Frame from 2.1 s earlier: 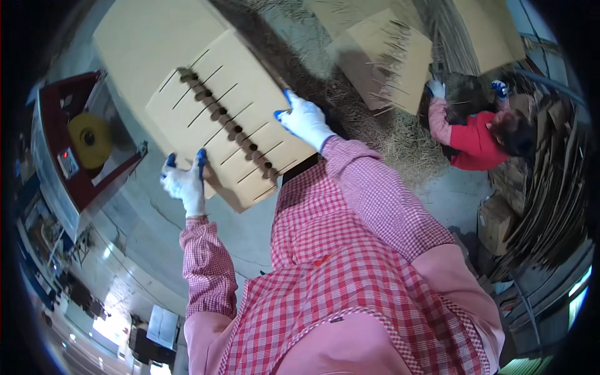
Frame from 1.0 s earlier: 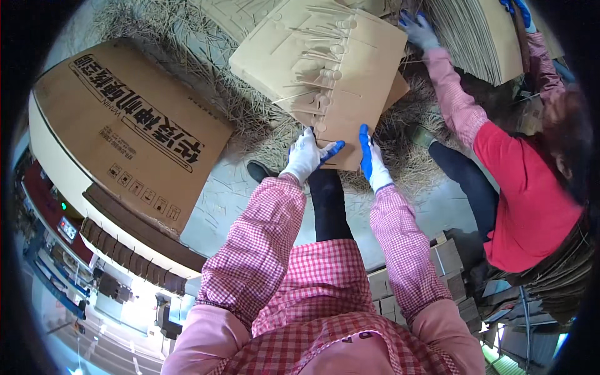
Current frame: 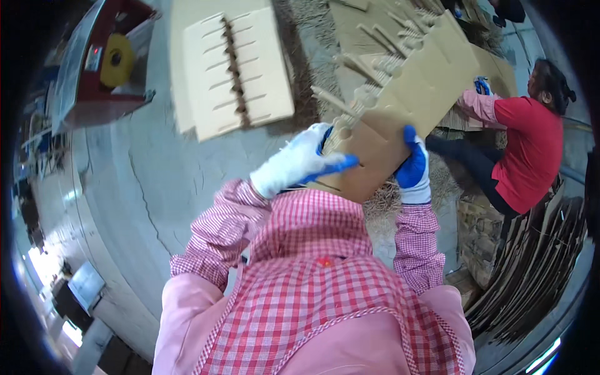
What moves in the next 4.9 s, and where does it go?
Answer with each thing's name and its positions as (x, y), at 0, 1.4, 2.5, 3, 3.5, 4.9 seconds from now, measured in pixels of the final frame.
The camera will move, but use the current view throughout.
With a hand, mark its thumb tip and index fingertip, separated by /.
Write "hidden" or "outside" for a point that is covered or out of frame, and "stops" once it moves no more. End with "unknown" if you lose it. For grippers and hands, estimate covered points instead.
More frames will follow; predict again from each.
stack of slotted cardboard dividers with waste strips: (401, 111) (494, 162) (487, 135) (487, 140) (488, 134) (466, 137)
left hand: (347, 163)/(341, 139) (379, 243)/(382, 186) (352, 230)/(369, 197) (374, 200)/(380, 179) (400, 230)/(397, 208) (388, 176)/(388, 137)
right hand: (408, 134)/(397, 122) (499, 213)/(500, 183) (491, 192)/(489, 165) (490, 197)/(487, 168) (481, 197)/(482, 169) (443, 208)/(452, 192)

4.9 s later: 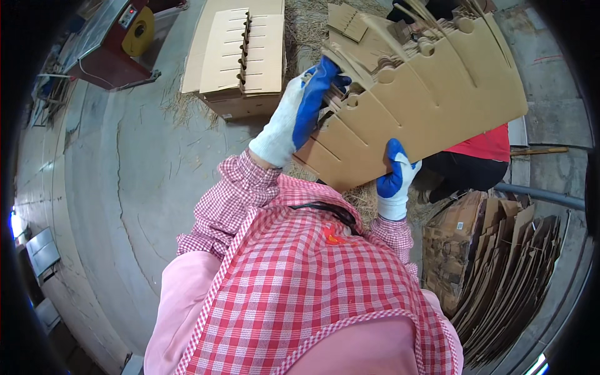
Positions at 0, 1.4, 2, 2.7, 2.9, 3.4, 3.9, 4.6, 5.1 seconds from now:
stack of slotted cardboard dividers with waste strips: (412, 105) (380, 77) (374, 80) (360, 65) (358, 68) (361, 75) (345, 85) (369, 118) (404, 133)
left hand: (332, 71)/(337, 63) (279, 5)/(294, 39) (273, 2)/(278, 39) (306, 14)/(325, 52) (356, 61)/(355, 91) (374, 67)/(359, 99) (271, 22)/(281, 61) (330, 97)/(319, 126) (303, 154)/(302, 130)
right hand: (392, 148)/(399, 136) (352, 112)/(356, 101) (375, 108)/(368, 93) (378, 84)/(349, 67) (374, 86)/(340, 69) (376, 85)/(341, 62) (370, 85)/(339, 71) (382, 130)/(369, 125) (424, 145)/(406, 133)

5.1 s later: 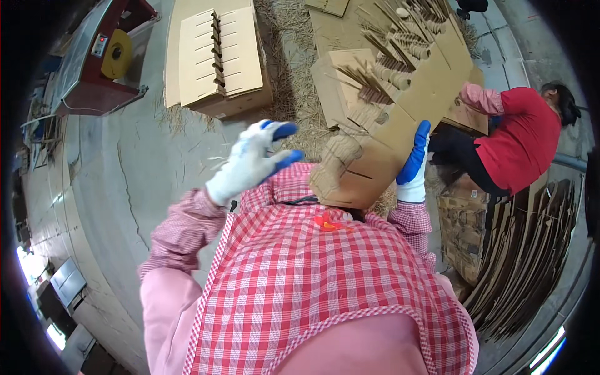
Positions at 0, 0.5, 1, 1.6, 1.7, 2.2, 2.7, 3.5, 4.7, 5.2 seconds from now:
stack of slotted cardboard dividers with waste strips: (403, 112) (381, 102) (361, 125) (390, 112) (386, 113) (382, 106) (367, 102) (389, 108) (402, 64) (378, 52)
left hand: (294, 153)/(290, 127) (327, 139)/(325, 131) (302, 172)/(298, 152) (335, 123)/(333, 128) (308, 109)/(312, 110) (346, 114)/(328, 111) (338, 117)/(329, 116) (337, 153)/(312, 92) (327, 14)/(327, 33) outside
right hand: (426, 125)/(405, 112) (399, 121)/(383, 111) (382, 121)/(364, 115) (406, 135)/(388, 123) (404, 134)/(387, 122) (389, 132)/(383, 122) (379, 122)/(363, 117) (418, 118)/(396, 100) (394, 100)/(411, 96) (374, 72)/(378, 62)

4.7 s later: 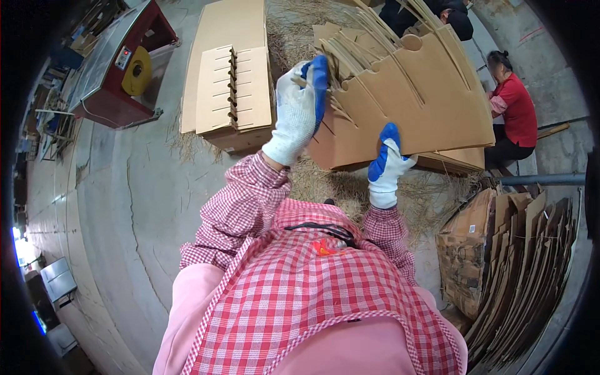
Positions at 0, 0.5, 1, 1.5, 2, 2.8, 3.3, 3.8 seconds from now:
stack of slotted cardboard dividers with waste strips: (394, 105) (372, 95) (328, 97) (341, 92) (376, 107) (388, 110) (388, 106) (378, 99)
left hand: (326, 62)/(327, 78) (275, 36)/(307, 46) (291, 52)/(310, 58) (387, 127)/(384, 131) (317, 176)/(326, 150) (329, 76)/(335, 64) (293, 48)/(318, 54) (277, 44)/(297, 56)
right hand: (386, 139)/(403, 134) (367, 113)/(372, 104) (357, 104)/(343, 89) (386, 108)/(359, 95) (411, 102)/(390, 90) (392, 135)/(391, 126) (386, 133)/(382, 124) (383, 125)/(377, 113)

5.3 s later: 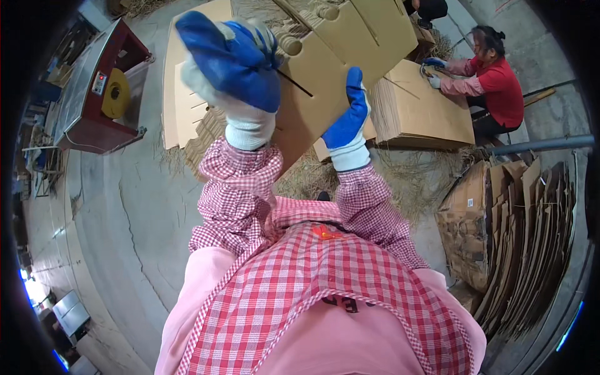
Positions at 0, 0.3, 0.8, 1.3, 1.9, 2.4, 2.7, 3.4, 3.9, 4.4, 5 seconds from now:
stack of slotted cardboard dividers with waste strips: (314, 80) (326, 125) (357, 103) (361, 118) (351, 130) (349, 128) (341, 119) (345, 122) (348, 129) (346, 132) (344, 132)
left hand: (158, 23)/(186, 33) (138, 40)/(156, 62) (302, 113)/(295, 82) (315, 101)/(306, 80) (308, 112)/(304, 105) (317, 114)/(303, 120) (266, 80)/(281, 95) (293, 77)/(295, 84) (318, 95)/(314, 80) (321, 83)/(325, 83) (279, 67)/(286, 66)
right hand: (348, 76)/(322, 62) (377, 111)/(356, 94) (397, 98)/(377, 80) (397, 118)/(379, 101) (376, 130)/(365, 120) (369, 139)/(365, 129) (366, 129)/(357, 124) (355, 137)/(350, 127) (377, 138)/(360, 126) (363, 141)/(359, 132) (367, 139)/(360, 128)

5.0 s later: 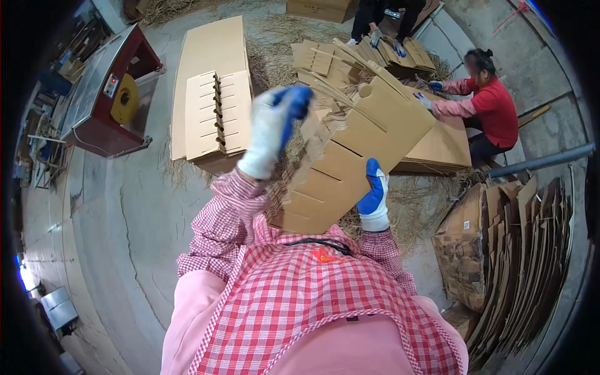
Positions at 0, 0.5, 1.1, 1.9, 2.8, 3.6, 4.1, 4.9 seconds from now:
stack of slotted cardboard dividers with waste strips: (349, 155) (349, 153) (349, 155) (347, 148) (324, 140) (343, 152) (352, 151) (352, 169)
left hand: (296, 92)/(301, 91) (335, 116)/(332, 107) (271, 73)/(281, 69) (342, 101)/(329, 102) (321, 88)/(306, 102) (268, 51)/(270, 49) (353, 151)/(329, 106) (267, 56)/(278, 53)
right hand: (370, 162)/(364, 152) (362, 163)/(362, 153) (368, 169)/(363, 157) (360, 163)/(361, 152) (340, 145)/(335, 137) (365, 147)/(356, 139) (386, 155)/(376, 138) (399, 155)/(387, 139)

